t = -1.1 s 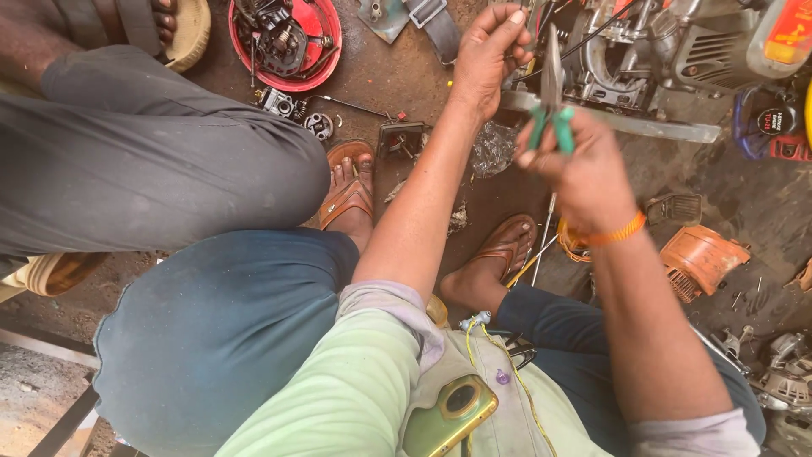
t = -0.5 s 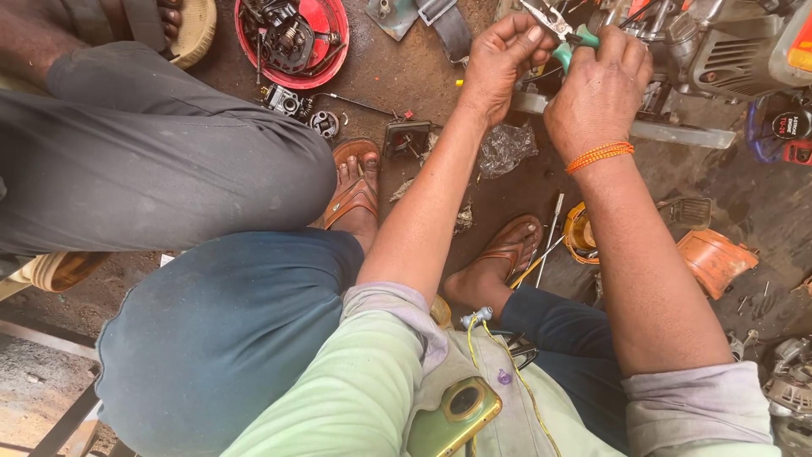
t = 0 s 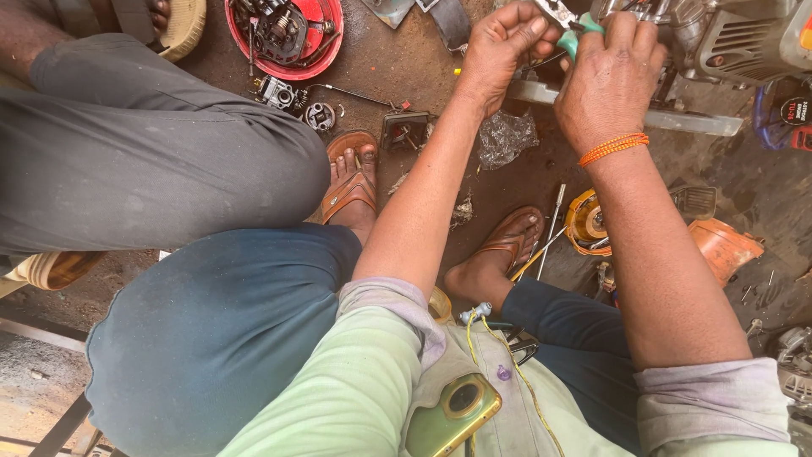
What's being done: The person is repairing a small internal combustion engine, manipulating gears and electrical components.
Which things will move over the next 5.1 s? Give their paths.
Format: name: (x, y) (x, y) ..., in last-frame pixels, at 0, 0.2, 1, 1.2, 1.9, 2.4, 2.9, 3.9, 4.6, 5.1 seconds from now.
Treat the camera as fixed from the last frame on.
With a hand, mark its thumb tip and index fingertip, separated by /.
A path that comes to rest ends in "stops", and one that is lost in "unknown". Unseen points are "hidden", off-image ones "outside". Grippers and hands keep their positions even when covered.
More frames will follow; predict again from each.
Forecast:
green-handled pliers: (568, 23) (566, 27) (582, 40) (575, 51) (566, 39) (479, 200) stops
left hand: (544, 23)/(552, 20) (548, 17)/(556, 21) (539, 35)/(545, 46) (535, 29)/(543, 45) (517, 14)/(518, 11) outside/(551, 7) (562, 12)/(561, 16) (570, 4)/(557, 28) (558, 8)/(562, 32) outside/(574, 30)
right hand: (571, 68)/(590, 58) (558, 66)/(587, 61) (567, 54)/(567, 58) (571, 43)/(559, 62) (571, 38)/(562, 47) (489, 220)/(504, 206) (572, 1)/(573, 4) outside/(582, 3) (588, 1)/(575, 19) outside/(586, 21)

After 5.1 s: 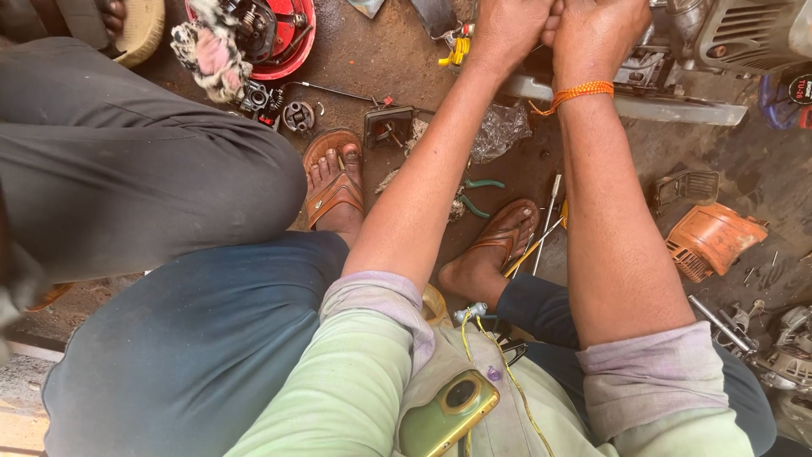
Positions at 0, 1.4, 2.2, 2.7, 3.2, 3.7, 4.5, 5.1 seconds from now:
left hand: outside/(557, 7) outside/(549, 7) outside/(555, 5) outside outside/(568, 1) outside stops
right hand: outside outside outside (573, 19)/(560, 19) outside (570, 10)/outside (572, 9)/outside outside

